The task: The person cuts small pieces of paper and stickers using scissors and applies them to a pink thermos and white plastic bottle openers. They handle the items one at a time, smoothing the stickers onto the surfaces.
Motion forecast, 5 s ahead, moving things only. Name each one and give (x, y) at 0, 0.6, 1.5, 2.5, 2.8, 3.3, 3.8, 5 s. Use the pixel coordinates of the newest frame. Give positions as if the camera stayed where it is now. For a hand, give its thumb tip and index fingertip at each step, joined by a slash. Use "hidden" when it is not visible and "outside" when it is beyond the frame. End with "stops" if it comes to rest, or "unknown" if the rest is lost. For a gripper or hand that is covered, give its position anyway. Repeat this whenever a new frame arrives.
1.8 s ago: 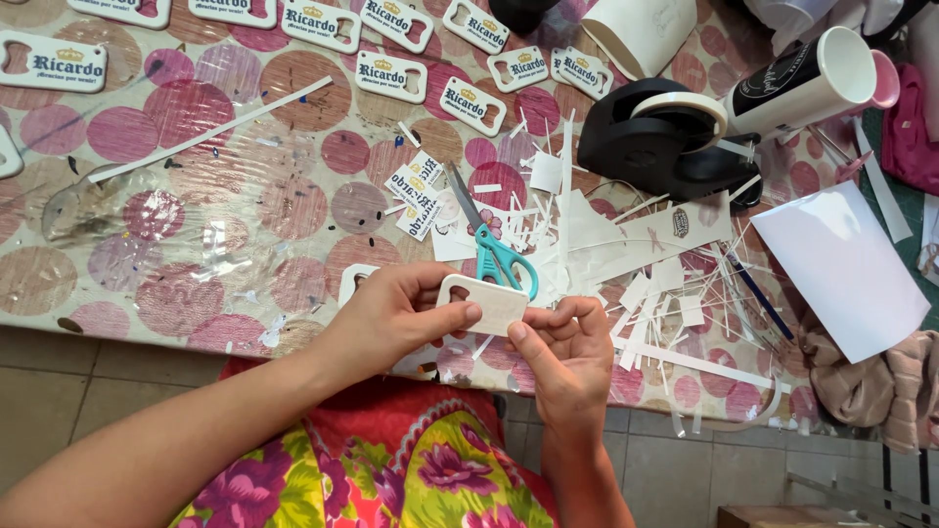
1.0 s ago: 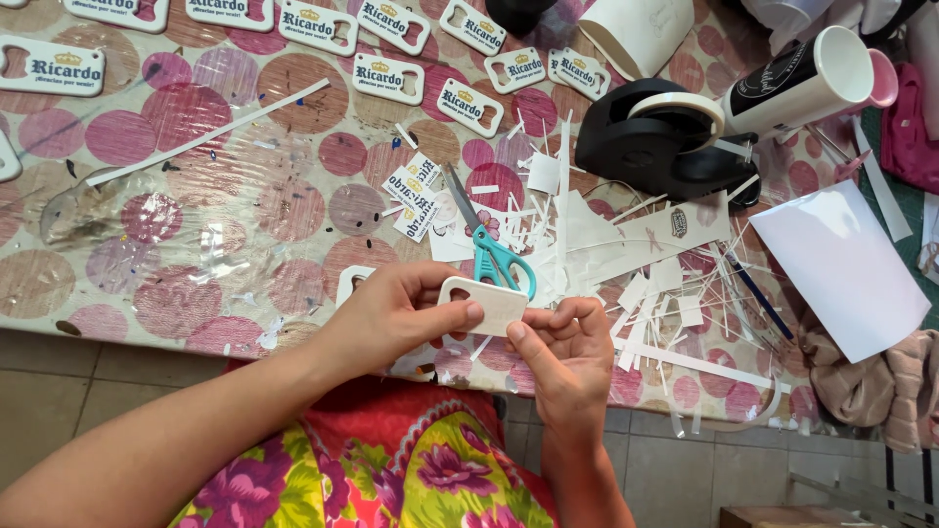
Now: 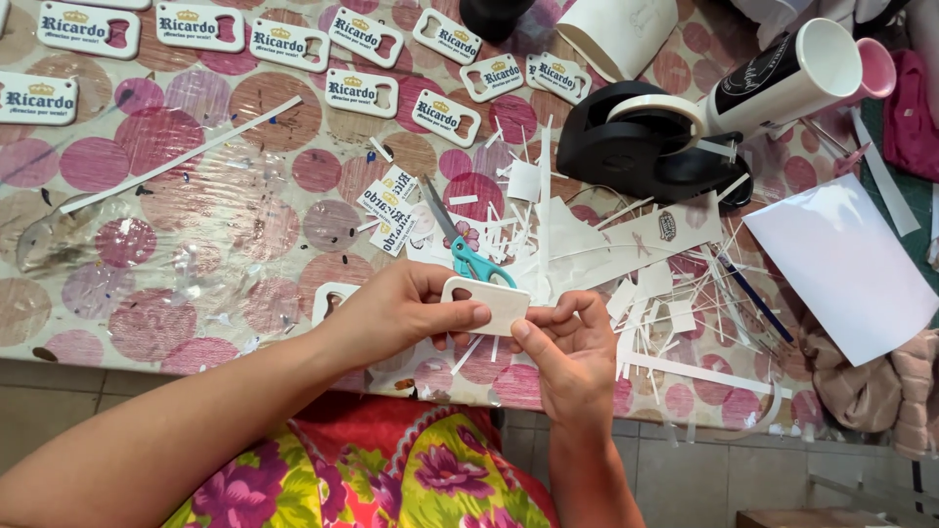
white plastic bottle opener: (484, 307) (622, 216) hidden (584, 183) (584, 191) (575, 191) (582, 212) (582, 268)
small paper label: (500, 309) hidden hidden hidden hidden (588, 193) (598, 214) hidden
strip of clear tape: hidden (707, 151) (717, 164) (609, 186) (606, 185) (608, 191) (616, 207) hidden
left hand: (482, 312)/(475, 319) (622, 202)/(610, 198) (691, 178)/(669, 191) (592, 194)/(605, 180) (585, 201)/(600, 197) (586, 200)/(580, 209) (584, 219)/(566, 229) (579, 277)/(585, 276)
right hand: (523, 323)/(559, 317) (721, 157)/(718, 149) (729, 172)/(728, 176) (614, 195)/(610, 194) (609, 194)/(603, 197) (601, 199)/(609, 225) (599, 249)/(602, 249) (602, 267)/(594, 262)

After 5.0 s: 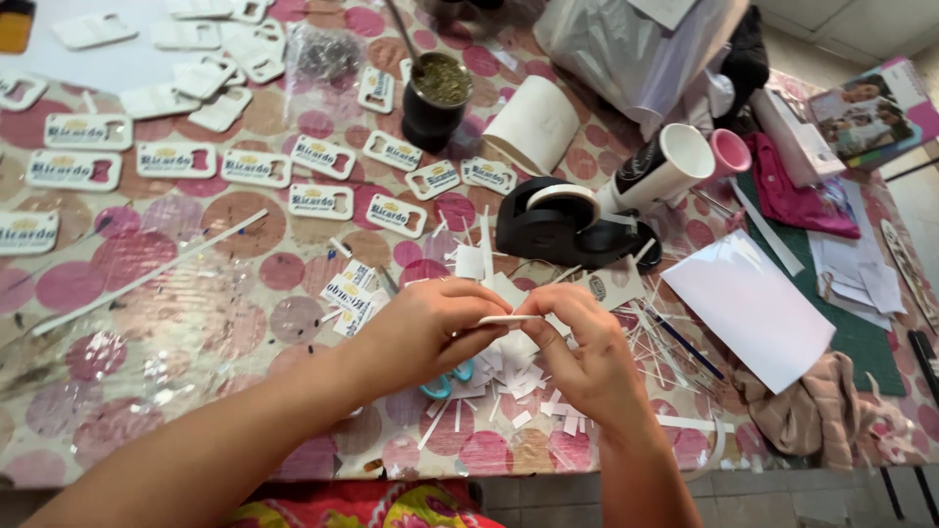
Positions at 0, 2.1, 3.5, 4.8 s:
white plastic bottle opener: (328, 395) (328, 395) (320, 283) (316, 262)
left hand: (506, 325)/(512, 324) (193, 107)/(183, 87) (308, 299)/(325, 298) (285, 274)/(296, 257)
right hand: (526, 316)/(519, 313) (562, 346)/(581, 335) (403, 327)/(398, 312) (403, 297)/(409, 258)

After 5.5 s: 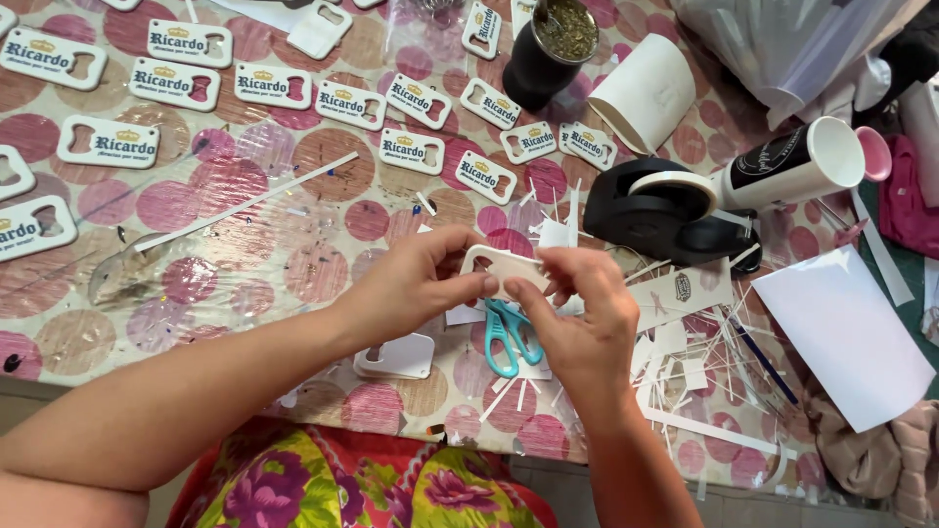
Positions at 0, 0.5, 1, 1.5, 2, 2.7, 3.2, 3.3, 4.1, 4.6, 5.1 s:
white plastic bottle opener: (505, 274) (509, 267) (507, 268) (508, 269) (508, 270) (509, 270) (507, 269) (506, 270) (509, 277) (616, 231) (606, 233)
left hand: (485, 282)/(493, 266) (499, 272)/(507, 249) (492, 273)/(500, 252) (493, 273)/(501, 254) (493, 274)/(501, 253) (490, 278)/(500, 254) (492, 276)/(500, 255) (494, 277)/(501, 255) (511, 285)/(509, 284) (636, 220)/(626, 222) (676, 216)/(659, 221)
right hand: (514, 277)/(543, 249) (540, 286)/(553, 268) (540, 289)/(549, 274) (539, 290)/(550, 276) (540, 290)/(550, 275) (541, 290)/(551, 275) (569, 278)/(553, 268) (565, 279)/(551, 266) (543, 285)/(549, 272) (752, 198)/(749, 193) (780, 222)/(777, 225)

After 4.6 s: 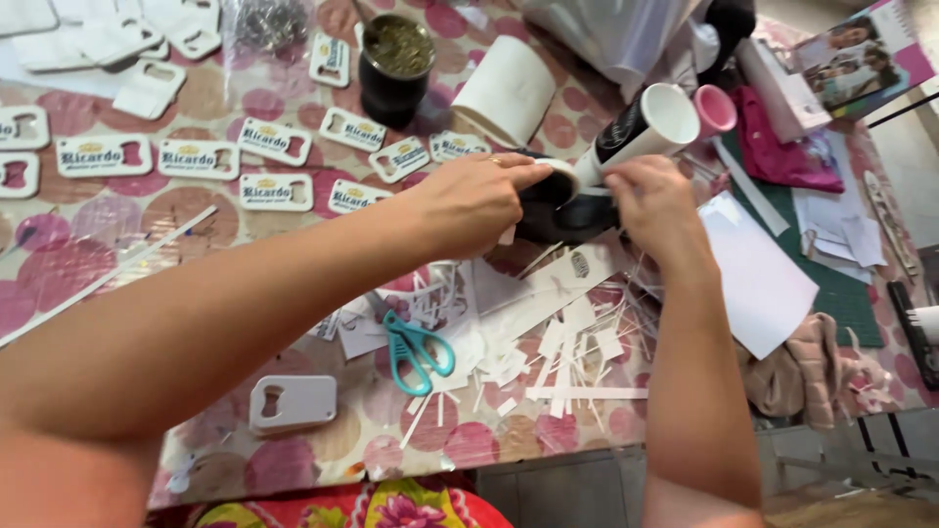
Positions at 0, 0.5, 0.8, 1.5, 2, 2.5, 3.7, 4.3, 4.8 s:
white plastic bottle opener: (506, 232) (497, 235) (490, 237) (473, 243) (451, 262) (451, 265) (450, 295) (444, 321) (163, 73)
small paper label: hidden hidden hidden (490, 245) (463, 262) hidden (464, 296) hidden hidden
strip of clear tape: (594, 191) (615, 193) (603, 203) (618, 244) (483, 261) (473, 259) (474, 291) hidden hidden
left hand: (512, 219)/(505, 222) (554, 206)/(543, 214) (570, 208)/(553, 225) (475, 260)/(479, 243) (458, 271)/(454, 264) (457, 278)/(462, 269) (460, 308)/(461, 294) (447, 326)/(456, 315) (182, 58)/(193, 67)
right hand: (611, 177)/(609, 172) (643, 192)/(644, 195) (621, 209)/(619, 206) (613, 271)/(629, 245) (485, 273)/(480, 273) (471, 267)/(470, 273) (468, 320)/(466, 317) (470, 314)/(467, 305) (483, 314)/(493, 275)

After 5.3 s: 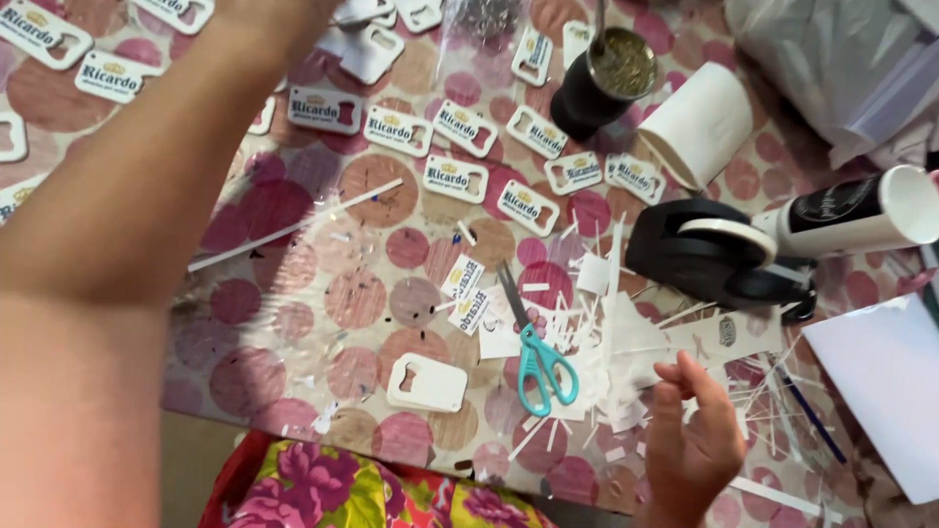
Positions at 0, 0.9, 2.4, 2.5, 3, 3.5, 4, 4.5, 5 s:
white plastic bottle opener: (427, 383) (424, 379) (450, 337) (459, 330) (484, 340) (491, 352) (500, 358) stops
small paper label: (464, 277) (460, 272) (550, 361) (549, 363) (508, 360) (506, 361) (514, 364) stops
right hand: (665, 382)/(683, 359) (465, 296)/(470, 252) (557, 370)/(571, 364) (547, 373)/(563, 372) (498, 379)/(503, 367) (539, 389)/(573, 359) (542, 380)/(571, 375) stops

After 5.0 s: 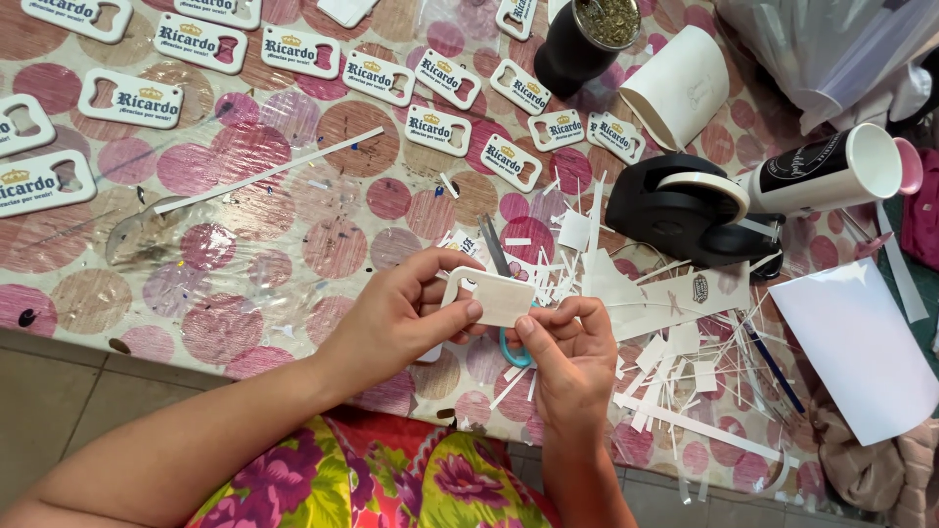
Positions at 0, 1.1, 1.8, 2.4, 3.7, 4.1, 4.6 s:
white plastic bottle opener: (489, 298) (490, 301) (489, 302) (488, 302) (503, 302) (647, 257) hidden
left hand: (477, 312)/(482, 278) (480, 315)/(485, 278) (478, 307)/(485, 276) (476, 307)/(483, 276) (508, 308)/(506, 307) (645, 251)/(640, 246) (683, 231)/(672, 228)
right hand: (527, 325)/(556, 322) (533, 326)/(556, 323) (528, 311)/(561, 313) (528, 315)/(560, 315) (541, 322)/(579, 321) (776, 215)/(776, 211) (801, 239)/(800, 240)

